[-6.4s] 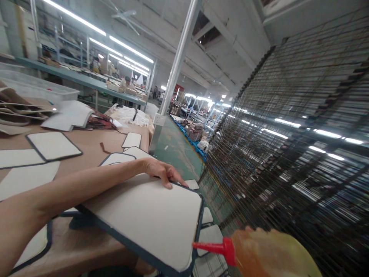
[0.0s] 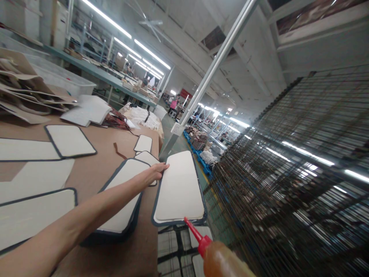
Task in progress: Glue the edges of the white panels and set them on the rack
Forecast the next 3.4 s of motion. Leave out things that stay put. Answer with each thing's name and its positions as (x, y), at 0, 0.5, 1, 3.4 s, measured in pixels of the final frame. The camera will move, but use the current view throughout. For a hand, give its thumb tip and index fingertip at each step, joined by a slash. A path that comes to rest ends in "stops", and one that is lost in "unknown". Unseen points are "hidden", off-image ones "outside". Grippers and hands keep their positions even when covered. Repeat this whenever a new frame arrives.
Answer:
yellow glue bottle with red nozzle: hidden hidden (196, 230) (275, 275)
white panel with dark edging: (179, 189) (185, 181) (188, 198) (169, 210)
left hand: (171, 166)/(170, 163) (169, 160)/(168, 158) (172, 182)/(171, 177) (181, 189)/(184, 195)

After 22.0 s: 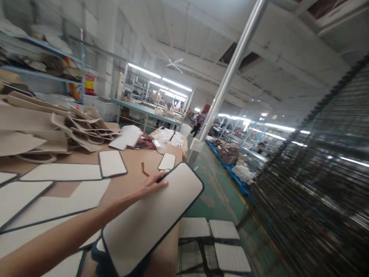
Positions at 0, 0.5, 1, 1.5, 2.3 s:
white panel with dark edging: (153, 218) outside outside outside outside
left hand: (167, 185)/(171, 178) outside outside outside outside

